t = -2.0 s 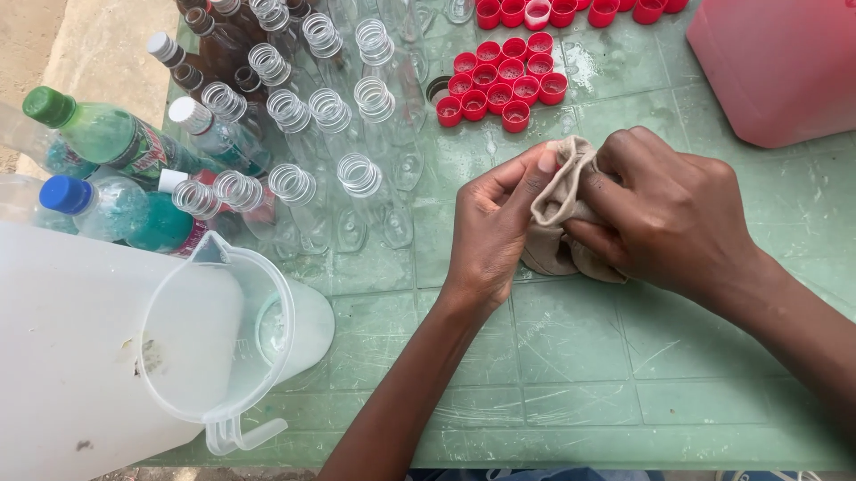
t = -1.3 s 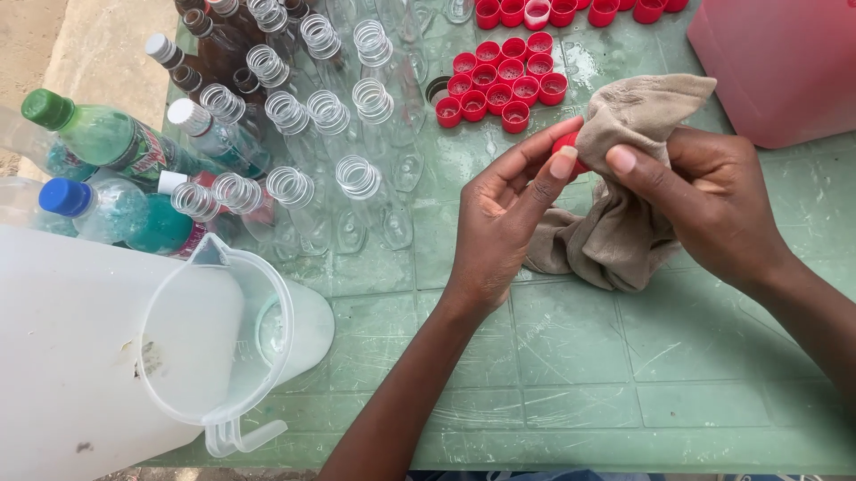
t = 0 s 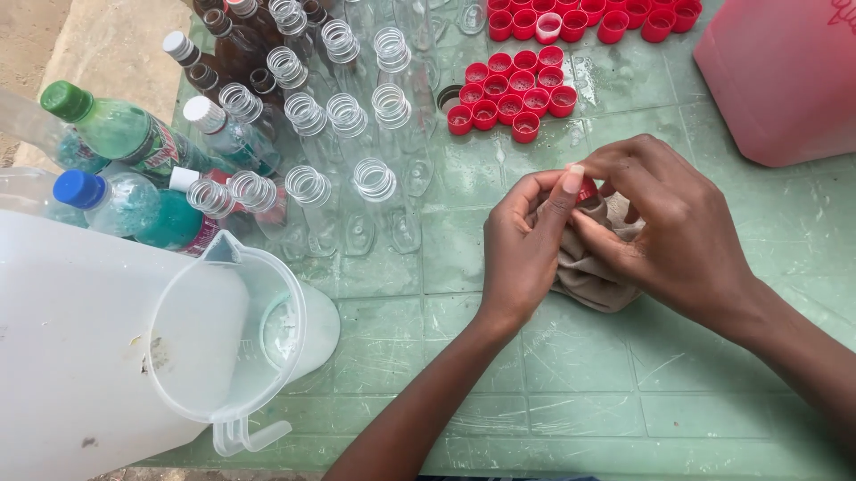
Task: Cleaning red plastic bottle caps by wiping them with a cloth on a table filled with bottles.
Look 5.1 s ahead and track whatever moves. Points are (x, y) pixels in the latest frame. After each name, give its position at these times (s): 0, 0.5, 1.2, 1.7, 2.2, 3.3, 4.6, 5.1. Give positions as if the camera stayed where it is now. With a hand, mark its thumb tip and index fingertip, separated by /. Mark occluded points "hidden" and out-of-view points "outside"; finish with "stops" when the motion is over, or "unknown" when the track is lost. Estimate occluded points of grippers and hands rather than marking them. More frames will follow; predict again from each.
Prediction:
beige cloth: (593, 267) (613, 251) (611, 250) (599, 255) (584, 259) (585, 244) (579, 248) (599, 236)
red plastic bottle cap: (586, 190) (626, 54) (657, 46) (676, 41) stops
red plastic bottle cap: (562, 100) (562, 100) (562, 100) (557, 102) (520, 178) hidden (543, 158) (564, 160)
left hand: (573, 174)/(586, 183) (590, 210)/(572, 178) (590, 217)/(572, 192) (561, 186)/(571, 194) (527, 170)/(523, 165) (544, 161)/(562, 175) (518, 150)/(562, 151) (565, 174)/(566, 129)
right hand: (576, 206)/(583, 163) (635, 69)/(638, 52) (676, 44)/(669, 33) (557, 117)/(575, 88) (546, 181)/(535, 172) (582, 147)/(576, 145) (567, 179)/(551, 175) (586, 146)/(577, 163)

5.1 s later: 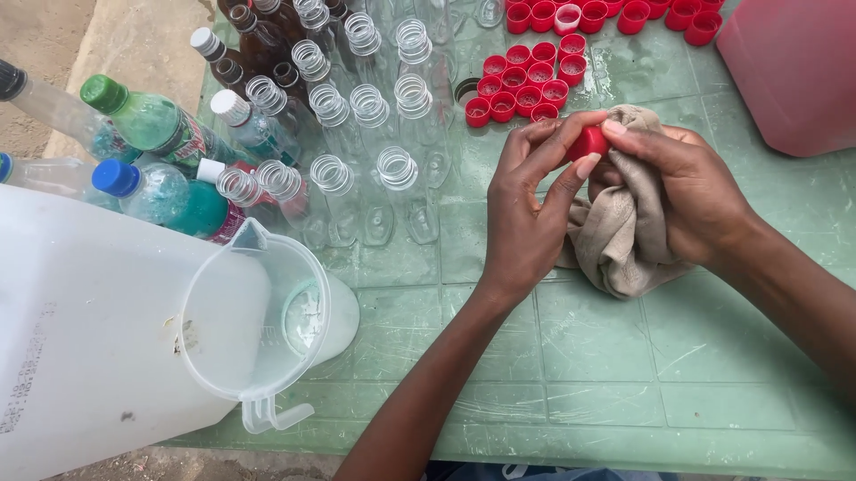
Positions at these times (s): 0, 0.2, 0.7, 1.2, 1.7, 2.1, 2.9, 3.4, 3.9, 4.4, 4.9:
beige cloth: (622, 220) (627, 218) (618, 227) (616, 220) (593, 230) (625, 228) (632, 245) (605, 269) (623, 243) (619, 228) (615, 226)
red plastic bottle cap: (587, 144) (601, 145) (592, 154) (591, 160) (597, 165) (602, 169) (608, 144) (569, 185) (574, 130) (642, 45) (647, 35)
left hand: (590, 156)/(591, 111) (561, 140)/(587, 124) (560, 143)/(569, 140) (571, 150)/(581, 163) (563, 150)/(578, 171) (586, 157)/(592, 183) (619, 187)/(599, 129) (571, 195)/(573, 202) (584, 189)/(568, 169) (589, 189)/(570, 161) (568, 179)/(564, 159)
right hand: (610, 129)/(601, 147) (618, 125)/(617, 164) (609, 127)/(586, 133) (612, 126)/(608, 120) (580, 173)/(593, 158) (612, 125)/(593, 169) (620, 135)/(617, 189) (605, 179)/(544, 158) (576, 144)/(557, 107) (638, 39)/(661, 17) (577, 78)/(574, 46)

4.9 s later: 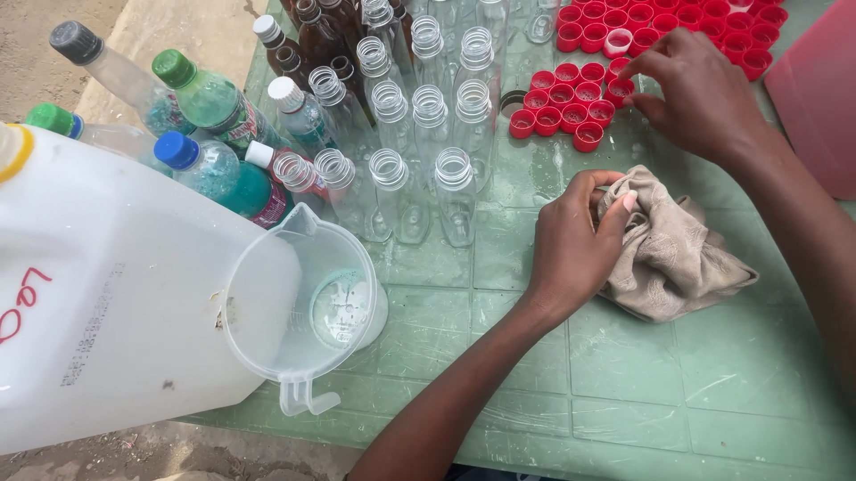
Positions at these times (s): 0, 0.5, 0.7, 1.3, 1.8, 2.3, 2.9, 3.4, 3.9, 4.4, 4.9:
beige cloth: (669, 251) (665, 255) (656, 268) (663, 244) (639, 270) (629, 268) (683, 232) (668, 258) (690, 238) (676, 254) (688, 232)
red plastic bottle cap: (621, 91) (621, 129) (593, 179) (594, 176) (612, 175) (600, 168) (618, 170) (637, 178) (629, 178) (634, 194) (620, 163)
left hand: (627, 199)/(622, 180) (605, 158)/(627, 172) (610, 157)/(620, 178) (603, 153)/(612, 162) (575, 154)/(626, 175) (594, 162)/(618, 158) (611, 163)/(612, 146) (635, 174)/(630, 151) (653, 192)/(625, 155) (637, 208)/(634, 144) (639, 169)/(621, 145)
right hand: (631, 102)/(631, 71) (629, 155)/(631, 132) (620, 203)/(615, 172) (659, 154)/(668, 137) (627, 196)/(606, 198) (623, 211)/(646, 175) (712, 142)/(743, 117) (657, 177)/(641, 157) (703, 141)/(698, 120) (649, 176)/(651, 163) (710, 137)/(721, 129)

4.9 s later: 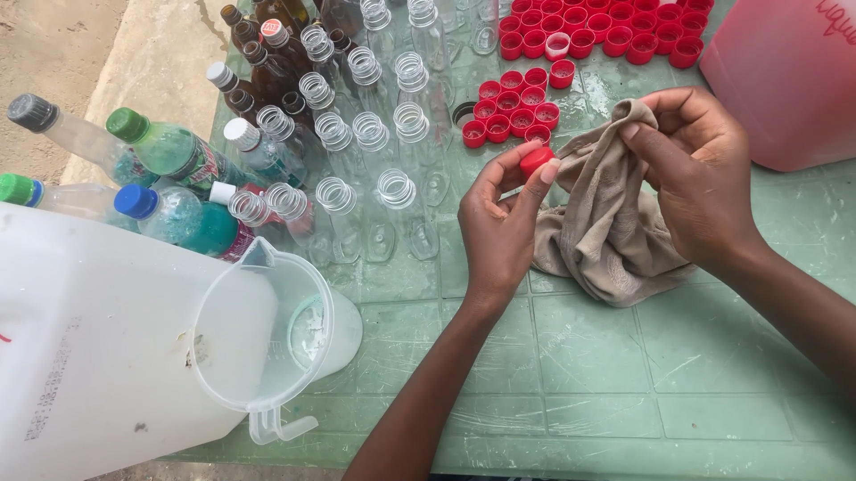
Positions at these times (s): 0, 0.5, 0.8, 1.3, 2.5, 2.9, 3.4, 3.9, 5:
beige cloth: (609, 220) (591, 255) (598, 255) (596, 251) (595, 245) (592, 252) (595, 255) (610, 210) (599, 239)
red plastic bottle cap: (538, 163) (532, 161) (557, 179) (610, 120) hidden (662, 67) stops
red plastic bottle cap: (560, 73) (560, 73) (560, 73) (560, 73) (556, 74) (540, 115) (532, 157) (543, 169) (548, 152)
left hand: (555, 167)/(543, 145) (532, 158)/(545, 145) (537, 167)/(556, 194) (503, 165)/(533, 161) (550, 174)/(535, 188) (512, 162)/(519, 155) (517, 153)/(543, 165) (540, 161)/(529, 150) (527, 151)/(554, 121)
right hand: (620, 129)/(629, 120) (556, 211)/(561, 186) (575, 182)/(547, 141) (608, 140)/(600, 101) (565, 87)/(572, 59) (554, 136)/(553, 116) (554, 208)/(558, 179) (630, 121)/(636, 119) (586, 199)/(549, 171)

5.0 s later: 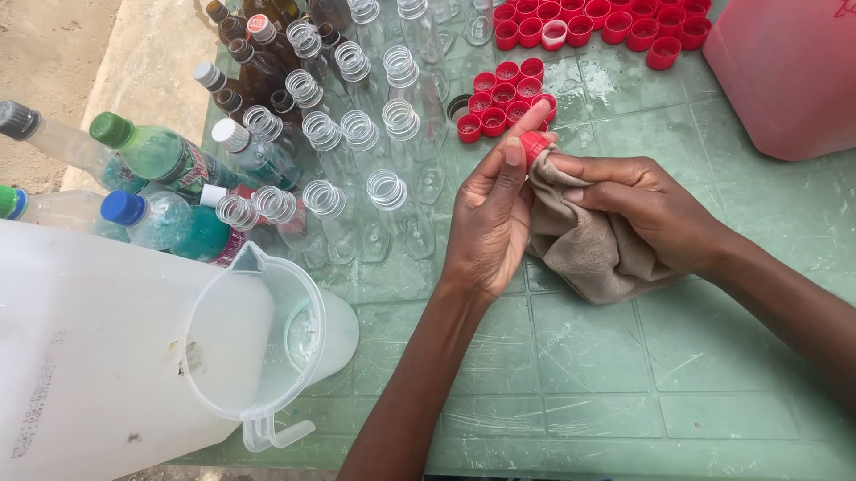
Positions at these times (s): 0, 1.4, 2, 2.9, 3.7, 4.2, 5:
beige cloth: (591, 234) (578, 238) (585, 225) (605, 224) (586, 251) (605, 241) (572, 231)
red plastic bottle cap: (534, 147) (533, 143) (533, 163) (545, 164) (549, 168) (612, 40) (623, 50)
left hand: (513, 146)/(542, 114) (517, 147)/(553, 131) (546, 164)/(551, 139) (565, 174)/(543, 150) (536, 165)/(552, 202) (579, 199)/(545, 169) (522, 161)/(519, 158)
right hand: (577, 192)/(539, 164) (559, 178)/(537, 159) (580, 151)/(580, 141) (609, 147)/(588, 145) (549, 182)/(544, 158) (604, 56)/(597, 33) (540, 190)/(500, 154)

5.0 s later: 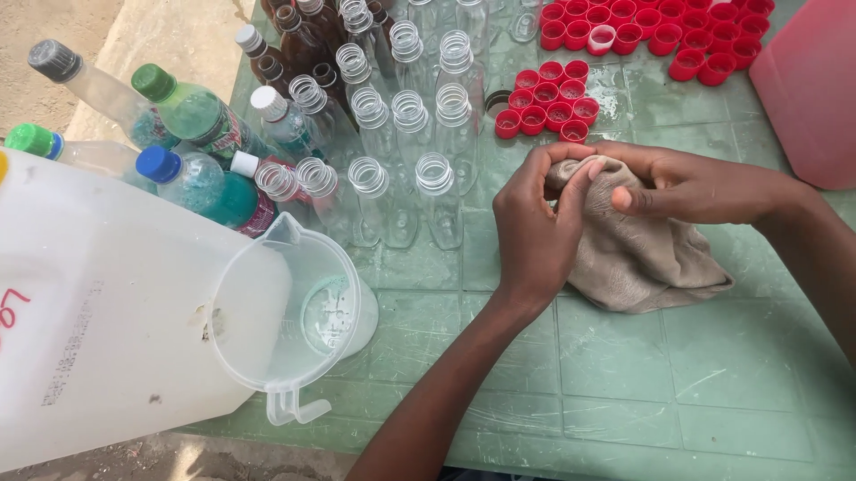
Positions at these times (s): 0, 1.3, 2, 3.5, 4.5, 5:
beige cloth: (635, 240) (645, 240) (631, 245) (650, 247) (660, 236) (634, 246)
red plastic bottle cap: (574, 132) (597, 146) (580, 185) (613, 162) (613, 172) (611, 186)
left hand: (598, 163)/(593, 161) (612, 163)/(592, 142) (589, 152)/(619, 164) (624, 167)/(630, 143) (615, 167)/(613, 173) (614, 173)/(621, 183)
right hand: (606, 196)/(559, 156) (629, 166)/(617, 152) (615, 191)/(615, 165) (636, 172)/(620, 181) (675, 144)/(680, 148) (645, 179)/(627, 152)

